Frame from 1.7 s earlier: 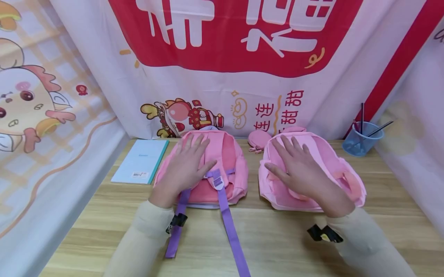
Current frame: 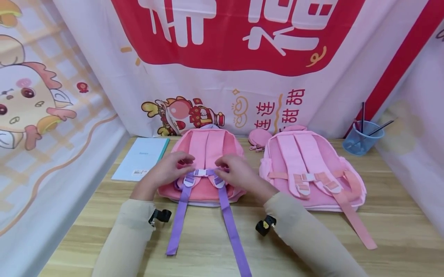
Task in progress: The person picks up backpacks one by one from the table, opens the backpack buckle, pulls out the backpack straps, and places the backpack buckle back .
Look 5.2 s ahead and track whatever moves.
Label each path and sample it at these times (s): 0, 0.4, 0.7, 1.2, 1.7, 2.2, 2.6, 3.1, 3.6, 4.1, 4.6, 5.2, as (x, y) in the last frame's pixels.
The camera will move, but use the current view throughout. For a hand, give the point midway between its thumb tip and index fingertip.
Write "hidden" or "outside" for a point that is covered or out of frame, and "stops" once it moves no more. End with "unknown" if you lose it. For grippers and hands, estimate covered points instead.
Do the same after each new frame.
left hand: (192, 164) (193, 167) (194, 171) (194, 174) (195, 172) (196, 169) (196, 169) (193, 168) (193, 163) (191, 159) stops
right hand: (212, 168) (205, 170) (201, 173) (201, 175) (201, 173) (201, 169) (202, 168) (205, 169) (201, 167) (196, 163) (199, 159) (202, 155)

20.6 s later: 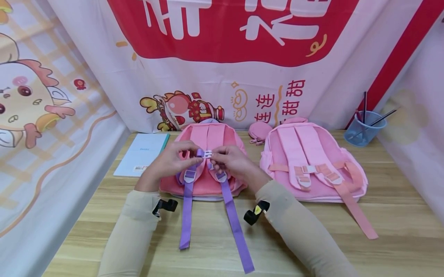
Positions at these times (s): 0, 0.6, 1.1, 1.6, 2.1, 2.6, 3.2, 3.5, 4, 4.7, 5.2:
left hand: (199, 158) (199, 158) (200, 158) (200, 162) (202, 160) (203, 161) (204, 161) (204, 162) (206, 151) (210, 153) (210, 154)
right hand: (206, 155) (208, 153) (207, 154) (209, 154) (212, 152) (215, 151) (222, 148) (223, 148) (219, 148) (220, 147) (217, 151)

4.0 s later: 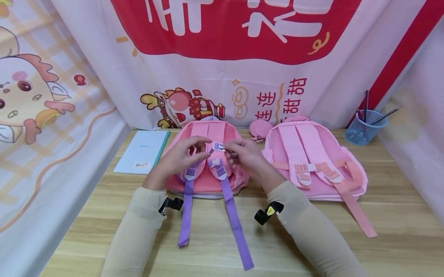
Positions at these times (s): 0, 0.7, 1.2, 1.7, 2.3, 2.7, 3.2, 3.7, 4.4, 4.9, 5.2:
left hand: (207, 149) (211, 151) (211, 152) (211, 152) (212, 153) (213, 151) (210, 153) (212, 153) (215, 155) (208, 158) (204, 160)
right hand: (220, 146) (221, 145) (217, 149) (217, 150) (222, 148) (222, 149) (222, 149) (226, 151) (227, 153) (232, 152) (234, 153)

